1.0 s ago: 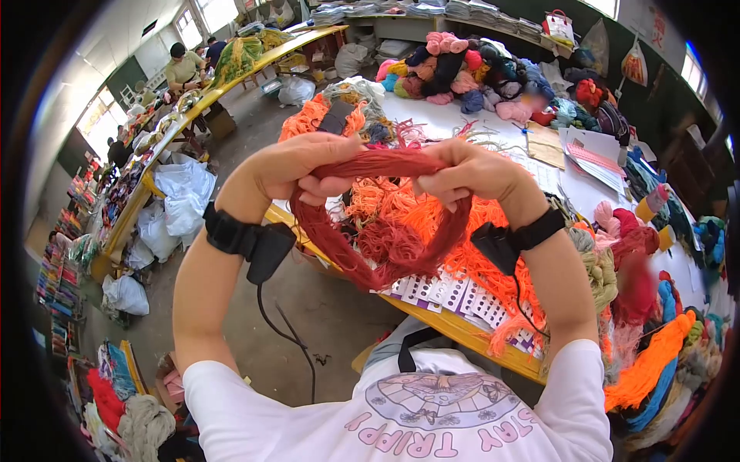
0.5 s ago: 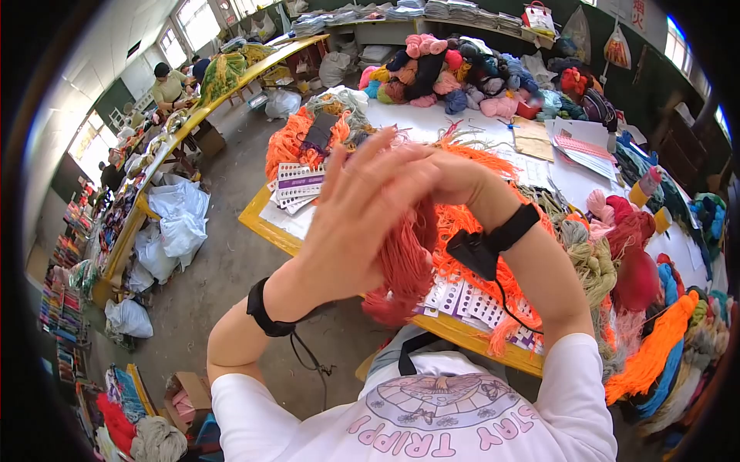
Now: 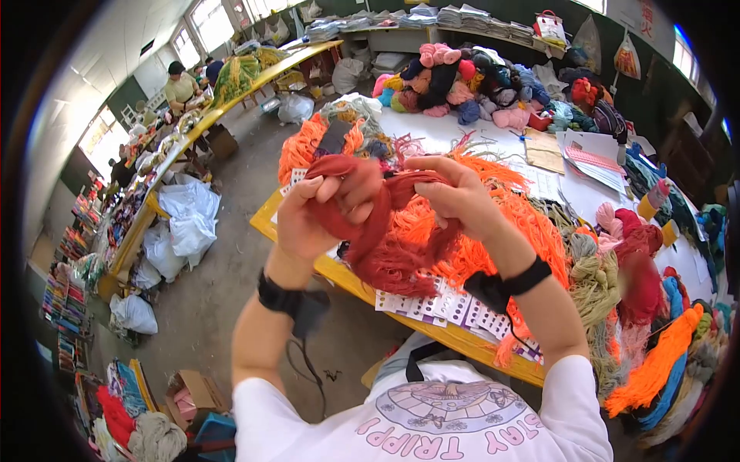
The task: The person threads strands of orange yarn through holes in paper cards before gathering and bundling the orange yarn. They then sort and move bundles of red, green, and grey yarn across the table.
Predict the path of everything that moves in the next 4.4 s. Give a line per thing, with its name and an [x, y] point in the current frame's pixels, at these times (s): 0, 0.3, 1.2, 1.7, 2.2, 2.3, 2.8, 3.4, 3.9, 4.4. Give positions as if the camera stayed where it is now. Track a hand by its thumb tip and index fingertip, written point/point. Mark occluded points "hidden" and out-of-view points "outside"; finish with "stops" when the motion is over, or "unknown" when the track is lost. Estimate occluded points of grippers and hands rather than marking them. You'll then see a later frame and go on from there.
dark red yarn bundle: [384, 225] [402, 197] [477, 212] [495, 175] [519, 163] [507, 163] [672, 263] [649, 256] [661, 236] [661, 236]
olive green yarn bundle: [593, 284] [593, 284] [593, 284] [593, 284] [593, 284] [593, 284] [593, 284] [593, 284] [632, 281] [680, 263]
left hand: [327, 187]/[358, 175] [387, 185]/[396, 144] [454, 166]/[454, 161] [452, 106]/[464, 108] [435, 58]/[471, 65] [377, 42]/[424, 40] [573, 163]/[578, 163] [474, 250]/[477, 254] [588, 264]/[586, 252] [674, 261]/[674, 266]
right hand: [417, 192]/[405, 173] [412, 222]/[420, 196] [491, 199]/[487, 163] [522, 202]/[517, 193] [544, 211]/[551, 201] [546, 217]/[550, 205] unknown

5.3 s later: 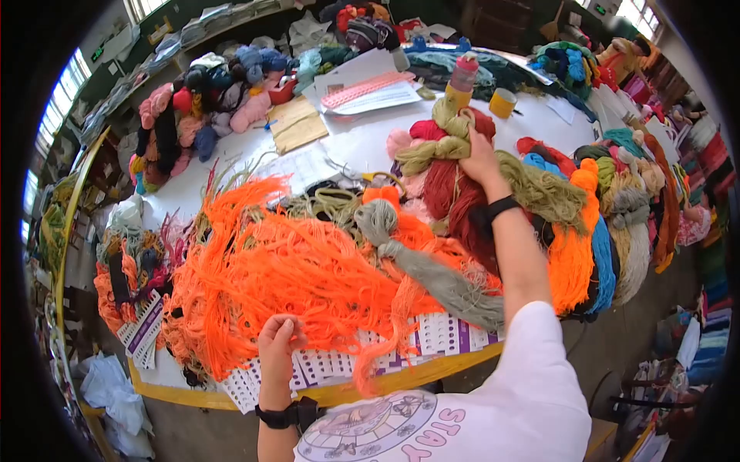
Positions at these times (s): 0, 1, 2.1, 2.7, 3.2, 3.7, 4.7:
grey yarn bundle: [425, 270] [573, 205] [489, 185] stops
thin pale orange yarn bundle: [401, 310] [401, 310] [404, 308] [595, 92] [493, 157] stops
knotted bright orange yarn bundle: [419, 233] [419, 233] [419, 233] [419, 233] [419, 233] [574, 222] [466, 199]
left hand: [289, 321]/[294, 320] [314, 320]/[319, 319] [370, 325]/[368, 307] [423, 339]/[432, 320] [382, 331]/[389, 319] [370, 335]/[379, 325] [375, 331]/[380, 325]
right hand: [462, 152]/[469, 125] [593, 165]/[581, 155] [462, 268]/[464, 261] [584, 102]/[576, 96] [403, 216]/[415, 203] [630, 214]/[611, 183] [528, 187]/[538, 179]

